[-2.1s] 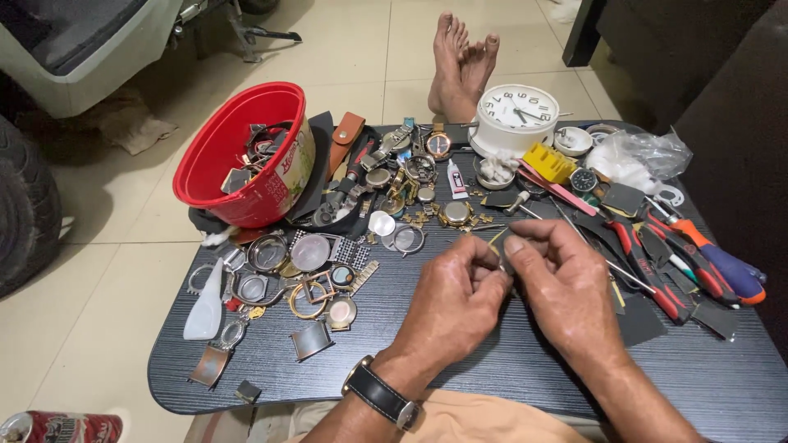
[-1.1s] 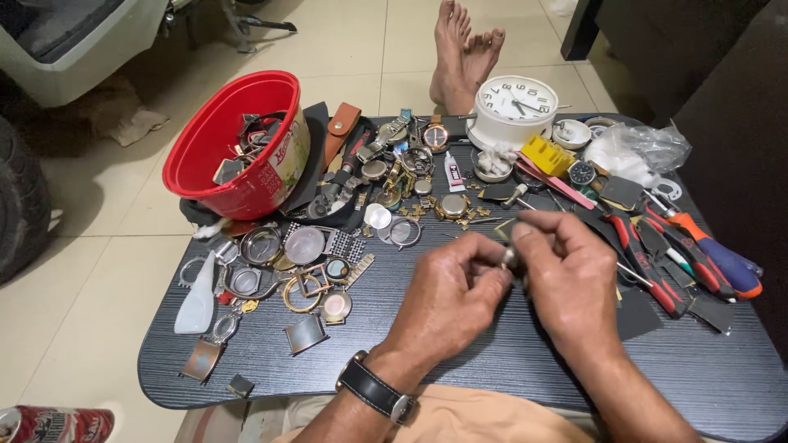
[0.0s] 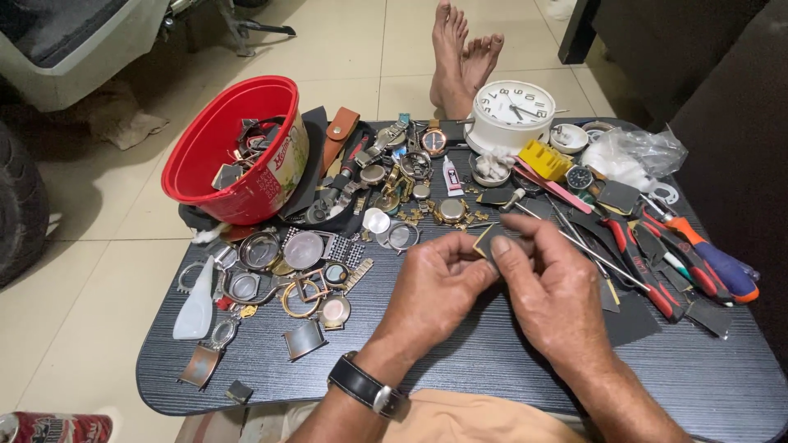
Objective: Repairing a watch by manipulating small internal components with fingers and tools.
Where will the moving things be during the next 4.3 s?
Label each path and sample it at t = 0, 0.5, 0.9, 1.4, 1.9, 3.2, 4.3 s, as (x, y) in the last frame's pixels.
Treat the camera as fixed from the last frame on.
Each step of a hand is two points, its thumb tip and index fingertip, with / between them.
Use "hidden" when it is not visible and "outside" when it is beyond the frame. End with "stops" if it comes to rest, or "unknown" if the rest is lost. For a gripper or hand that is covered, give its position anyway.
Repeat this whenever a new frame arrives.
folded dark sandpaper piece: (489, 241) (492, 244) (492, 242) (494, 239) (497, 243) (505, 239) (502, 238)
left hand: (492, 271)/(496, 261) (492, 271)/(492, 265) (485, 269)/(478, 246) (487, 269)/(474, 255) (488, 271)/(479, 263) (506, 284)/(505, 277) (493, 270)/(490, 252)
right hand: (501, 250)/(504, 225) (506, 251)/(505, 241) (505, 250)/(505, 242) (509, 247)/(513, 237) (511, 245)/(514, 236) (517, 234)/(522, 233) (512, 242)/(522, 235)

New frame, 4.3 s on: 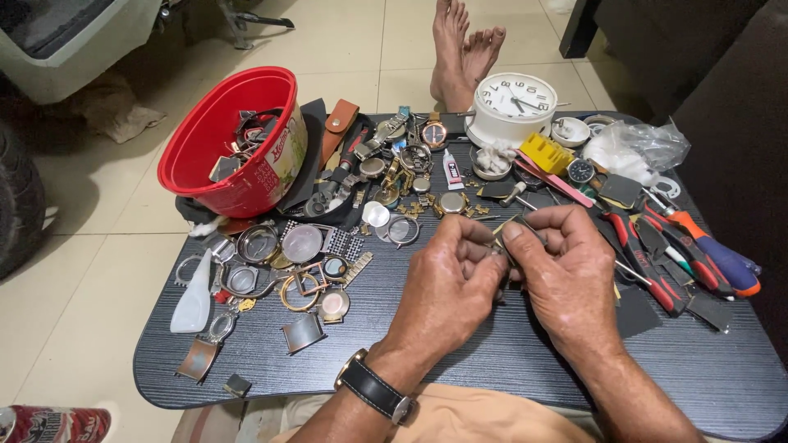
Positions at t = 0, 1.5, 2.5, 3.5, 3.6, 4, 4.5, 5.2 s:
small metal watch case: (501, 251) (503, 250) (507, 259) hidden hidden hidden (507, 277) (506, 268)
left hand: (495, 264)/(491, 246) (488, 253)/(490, 229) (495, 269)/(500, 215) (504, 259)/(505, 251) (504, 261)/(504, 244) (493, 260)/(491, 229) (484, 253)/(475, 204) (484, 254)/(482, 215)
right hand: (514, 236)/(524, 229) (516, 227)/(523, 225) (509, 230)/(511, 236) (514, 231)/(507, 227) (513, 233)/(507, 229) (513, 238)/(522, 218) (506, 241)/(511, 224) (508, 236)/(516, 219)

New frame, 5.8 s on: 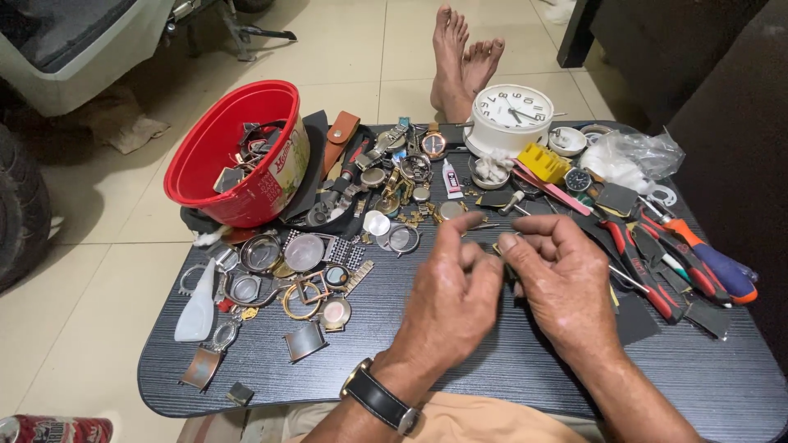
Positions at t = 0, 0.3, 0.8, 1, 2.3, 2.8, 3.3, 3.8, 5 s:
small metal watch case: (510, 273) (506, 271) (506, 272) (507, 273) (499, 256) (508, 277) (512, 275) (517, 273) (504, 264)
left hand: (486, 263)/(478, 219) (485, 258)/(476, 218) (485, 259)/(465, 206) (492, 264)/(480, 225) (488, 264)/(484, 247) (493, 270)/(471, 210) (490, 278)/(462, 203) (505, 286)/(488, 207) (500, 262)/(502, 261)
right hand: (506, 247)/(513, 232) (507, 249)/(510, 235) (507, 251)/(507, 225) (505, 247)/(507, 223) (506, 242)/(505, 237) (506, 248)/(507, 241) (499, 252)/(500, 245) (515, 241)/(510, 231) (513, 237)/(510, 228)

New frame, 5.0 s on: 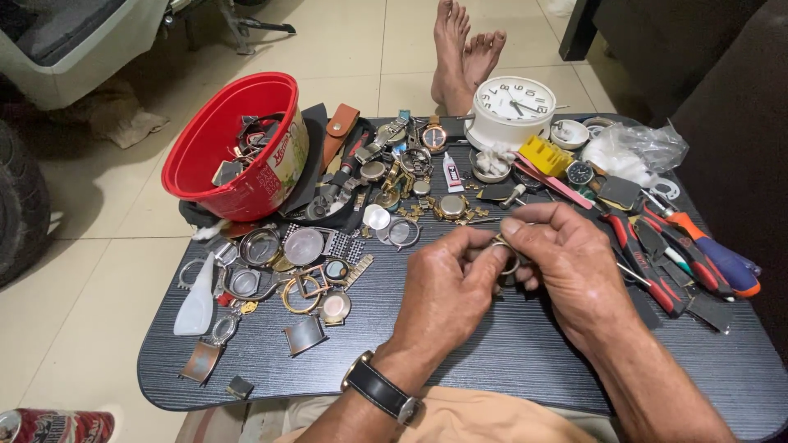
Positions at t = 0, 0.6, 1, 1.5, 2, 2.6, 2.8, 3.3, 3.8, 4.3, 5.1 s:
folded dark sandpaper piece: (507, 237) (511, 246) (511, 242) (496, 244) (506, 238) (507, 240) (505, 240) (545, 217) (523, 219) (504, 233) (500, 236)
small metal watch case: (505, 257) (507, 253) (509, 255) (495, 252) (510, 255) (503, 252) (501, 251) (472, 233) (486, 236) (490, 241) (497, 250)
left hand: (500, 255)/(502, 254) (509, 266)/(496, 269) (501, 268)/(506, 266) (499, 260)/(501, 268) (504, 268)/(507, 268) (508, 271)/(504, 276) (497, 261)/(495, 268) (475, 241)/(475, 237) (485, 248)/(485, 253) (493, 261)/(494, 266) (491, 258)/(494, 262)
right hand: (514, 231)/(511, 222) (517, 235)/(515, 222) (518, 229)/(520, 218) (501, 236)/(505, 226) (516, 229)/(516, 224) (513, 229)/(526, 220) (511, 231)/(520, 223) (557, 219)/(562, 199) (531, 224)/(540, 205) (510, 234)/(521, 220) (509, 236)/(510, 229)

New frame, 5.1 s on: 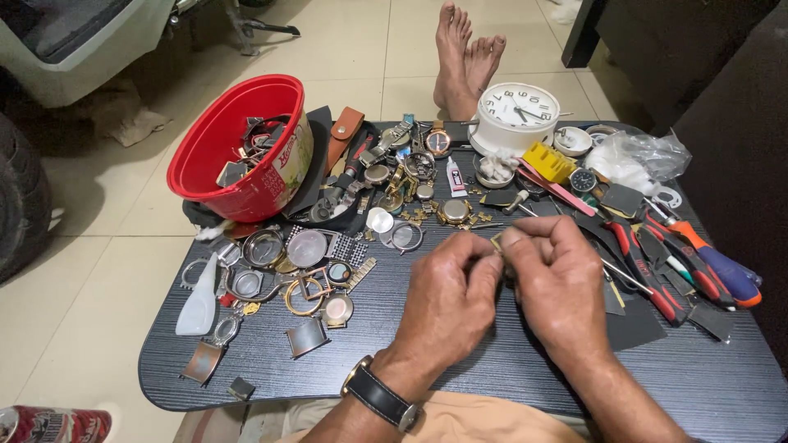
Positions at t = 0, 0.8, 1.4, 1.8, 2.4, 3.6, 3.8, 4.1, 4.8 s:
right hand: (511, 241)/(512, 234) (521, 236)/(521, 232) (517, 237)/(522, 235) (518, 234)/(520, 230) (526, 225)/(531, 220) (508, 243)/(516, 237) (514, 237)/(519, 231) (511, 239)/(515, 233) (516, 245)/(527, 223)

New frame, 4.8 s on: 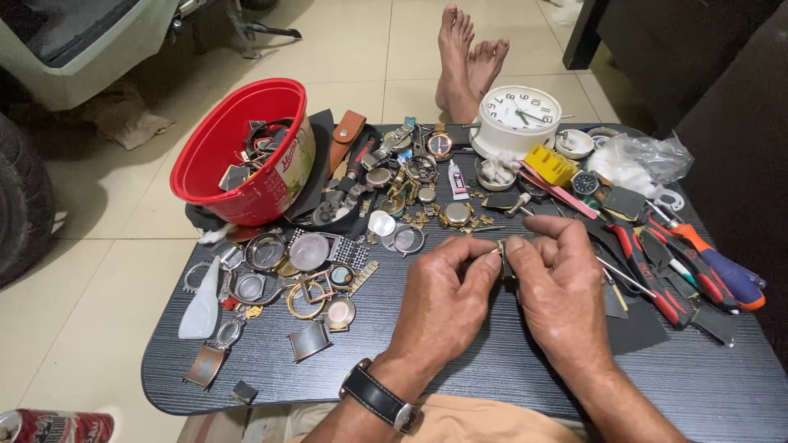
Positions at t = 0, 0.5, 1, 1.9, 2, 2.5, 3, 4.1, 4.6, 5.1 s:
folded dark sandpaper piece: (505, 250) (506, 251) (508, 245) (509, 242) (508, 243) (507, 243) (512, 239) (516, 238) (509, 239) (505, 241)
small metal watch case: (499, 252) (497, 252) (505, 254) (512, 263) (508, 259) (515, 266) (510, 257) stops
left hand: (493, 263)/(500, 260) (490, 263)/(497, 260) (501, 264)/(503, 272) (497, 272)/(507, 273) (493, 267)/(504, 268) (506, 275)/(510, 279) (497, 269)/(504, 267) (502, 273)/(510, 269) (503, 274)/(512, 269) (506, 272)/(503, 276)
right hand: (516, 248)/(528, 226) (517, 245)/(531, 224) (516, 241)/(507, 228) (521, 237)/(519, 230) (519, 239)/(518, 231) (520, 237)/(516, 231) (522, 235)/(519, 225) (525, 233)/(516, 227) (523, 233)/(516, 227) (516, 236)/(510, 231)

